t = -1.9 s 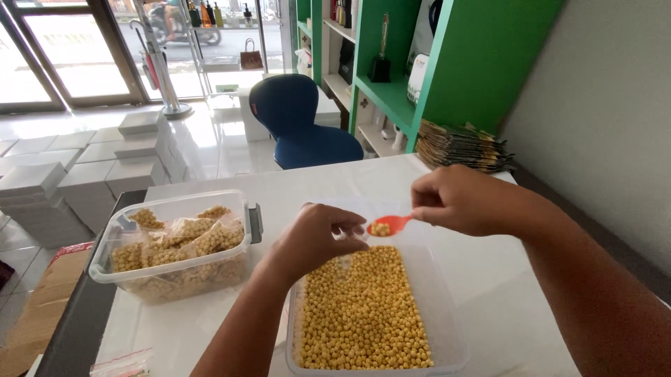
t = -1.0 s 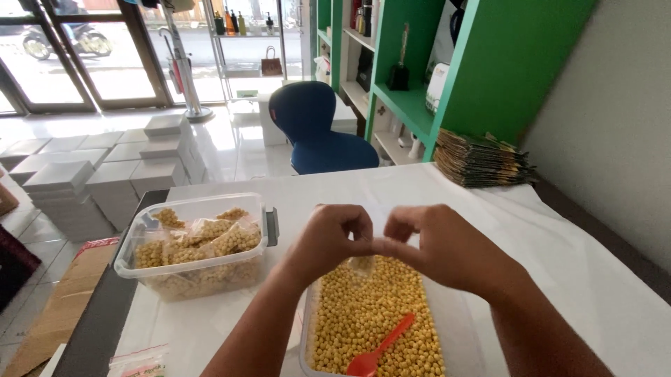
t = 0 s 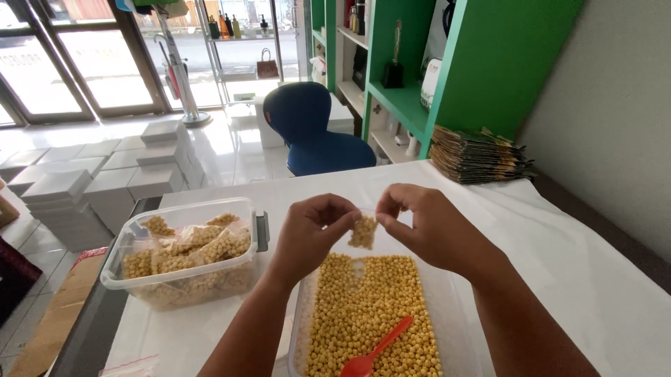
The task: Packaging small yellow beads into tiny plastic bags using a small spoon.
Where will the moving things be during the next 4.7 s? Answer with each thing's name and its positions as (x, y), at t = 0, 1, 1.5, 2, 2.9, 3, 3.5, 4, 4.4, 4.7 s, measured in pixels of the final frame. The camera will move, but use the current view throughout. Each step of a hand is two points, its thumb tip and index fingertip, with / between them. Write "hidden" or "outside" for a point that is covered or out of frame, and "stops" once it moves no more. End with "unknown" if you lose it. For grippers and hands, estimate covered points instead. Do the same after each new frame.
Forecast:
tiny clear zip bag: hidden hidden hidden hidden (236, 329) (219, 345) (326, 232) (358, 224) (356, 225) (359, 231)
left hand: (361, 215)/(360, 212) (362, 223)/(363, 221) (363, 224)/(354, 206) (186, 209)/(164, 188) (232, 350)/(238, 344) (230, 347)/(236, 332) (319, 232)/(320, 225) (357, 214)/(361, 197) (354, 218)/(340, 221) (364, 225)/(358, 224)
right hand: (381, 218)/(382, 223) (362, 223)/(373, 229) (368, 219)/(378, 226) (349, 263)/(356, 264) (344, 279)/(360, 282) (344, 278)/(360, 281) (344, 243)/(345, 224) (365, 231)/(359, 236) (362, 223)/(366, 237) (350, 225)/(364, 238)

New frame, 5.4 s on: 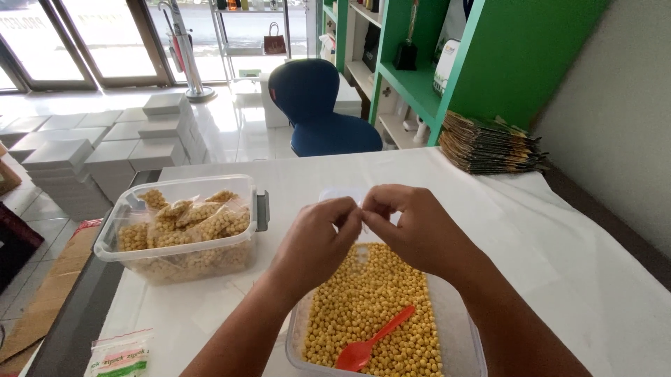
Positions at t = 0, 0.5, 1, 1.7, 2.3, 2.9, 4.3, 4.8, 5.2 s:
small orange plastic spoon: (375, 339) (375, 339) (375, 339) (375, 339) (375, 339) (375, 339) (348, 311) (406, 255) (414, 231)
tiny clear zip bag: (362, 222) (364, 222) (362, 211) (361, 223) (365, 225) (368, 218) (354, 224) (360, 233) (361, 238)
left hand: (360, 210)/(361, 230) (357, 214)/(353, 236) (369, 229)/(371, 197) (369, 230)/(371, 205) (373, 237)/(381, 208) (373, 235)/(372, 202) (371, 234)/(366, 201) (380, 244)/(373, 217) (385, 256)/(378, 223)
right hand: (360, 213)/(363, 229) (363, 213)/(374, 228) (368, 214)/(367, 215) (359, 211)/(370, 229) (362, 216)/(379, 220) (380, 208)/(383, 202) (353, 298)/(361, 305) (419, 249)/(430, 266) (430, 225)/(438, 235)

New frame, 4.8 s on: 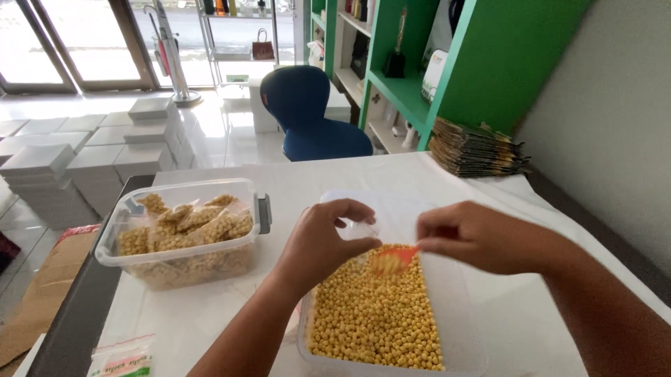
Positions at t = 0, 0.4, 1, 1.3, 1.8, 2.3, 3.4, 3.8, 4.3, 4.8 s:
small orange plastic spoon: (407, 253) (415, 230) (416, 228) (416, 216) (381, 305) (390, 300) (421, 231) (414, 230) (425, 219) (383, 338)
left hand: (382, 243)/(374, 218) (387, 254)/(379, 223) (387, 257)/(378, 224) (385, 251)/(376, 222) (379, 226)/(368, 204) (382, 247)/(378, 218) (388, 260)/(381, 228) (385, 258)/(379, 227) (379, 244)/(376, 226) (377, 230)/(374, 206)
right hand: (419, 247)/(430, 263) (429, 224)/(436, 234) (424, 225)/(437, 232) (430, 218)/(445, 219) (388, 295)/(393, 298) (399, 289)/(407, 289) (427, 229)/(440, 238) (429, 224)/(426, 226) (444, 218)/(457, 227) (393, 322)/(399, 327)

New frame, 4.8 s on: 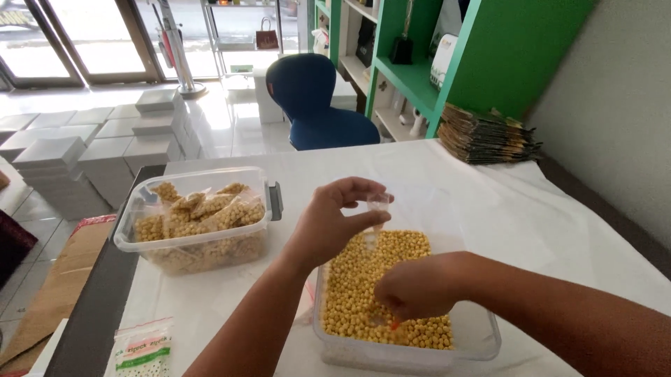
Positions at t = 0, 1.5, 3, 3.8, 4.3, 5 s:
small orange plastic spoon: (394, 320) (430, 220) (397, 316) stops
tiny clear zip bag: (374, 222) (379, 233) (381, 242) (392, 223) (392, 230) (386, 232)
left hand: (388, 215)/(385, 192) (396, 243)/(394, 213) (394, 233)/(375, 228) (385, 209)/(385, 206) (388, 215)/(390, 216) (385, 213)/(382, 224)
right hand: (404, 306)/(410, 311) (439, 219)/(462, 226) (384, 260)/(400, 247) (403, 207)/(402, 209) (399, 216)/(400, 222) (390, 217)/(405, 231)

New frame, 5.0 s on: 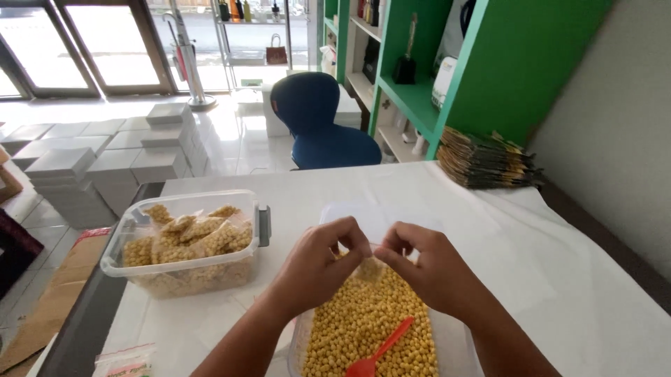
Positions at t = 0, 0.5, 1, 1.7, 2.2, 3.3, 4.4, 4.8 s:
tiny clear zip bag: (369, 264) (334, 223) hidden hidden hidden hidden hidden hidden
tiny clear zip bag: hidden hidden hidden (261, 340) (246, 296) (366, 241) (377, 261) (373, 258)
left hand: (368, 245)/(365, 256) (331, 205)/(329, 212) (201, 193)/(193, 178) (241, 358)/(251, 345) (256, 297)/(252, 304) (351, 229)/(340, 211) (376, 258)/(369, 269) (370, 247)/(369, 260)
right hand: (374, 248)/(391, 262) (378, 249)/(418, 265) (376, 255)/(417, 267) (370, 273)/(408, 282) (362, 283)/(393, 290) (381, 248)/(371, 249) (371, 262)/(390, 260) (375, 254)/(376, 261)

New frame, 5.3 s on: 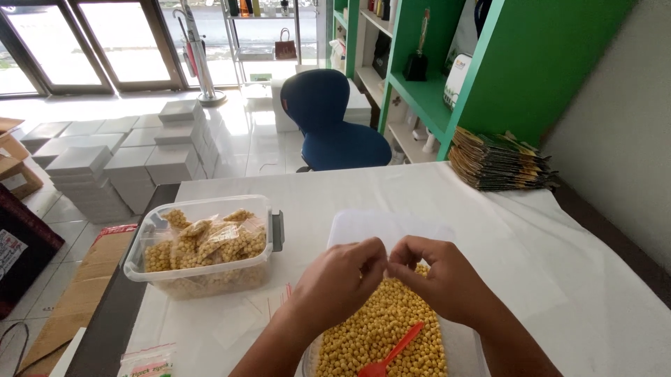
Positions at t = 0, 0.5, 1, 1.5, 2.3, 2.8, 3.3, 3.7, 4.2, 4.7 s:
small orange plastic spoon: (391, 356) (391, 356) (391, 356) (391, 356) (391, 356) (391, 356) (398, 367) (383, 338) (385, 355) (421, 297)
tiny clear zip bag: (386, 268) (387, 263) (384, 267) (384, 263) (376, 254) (375, 246) (382, 264) (381, 262) (376, 252) (375, 263)
left hand: (382, 261)/(380, 275) (379, 260)/(373, 272) (397, 282)/(397, 249) (397, 283)/(398, 243) (395, 269)/(391, 228) (391, 263)/(384, 237) (398, 276)/(392, 254) (396, 274)/(391, 251) (394, 271)/(388, 235) (402, 281)/(393, 245)
right hand: (384, 266)/(391, 275) (393, 262)/(397, 271) (391, 257)/(397, 269) (388, 264)/(395, 256) (385, 249)/(389, 227) (402, 281)/(406, 301) (419, 344)/(407, 350) (407, 336)/(403, 342) (396, 339)/(400, 356) (438, 288)/(428, 298)

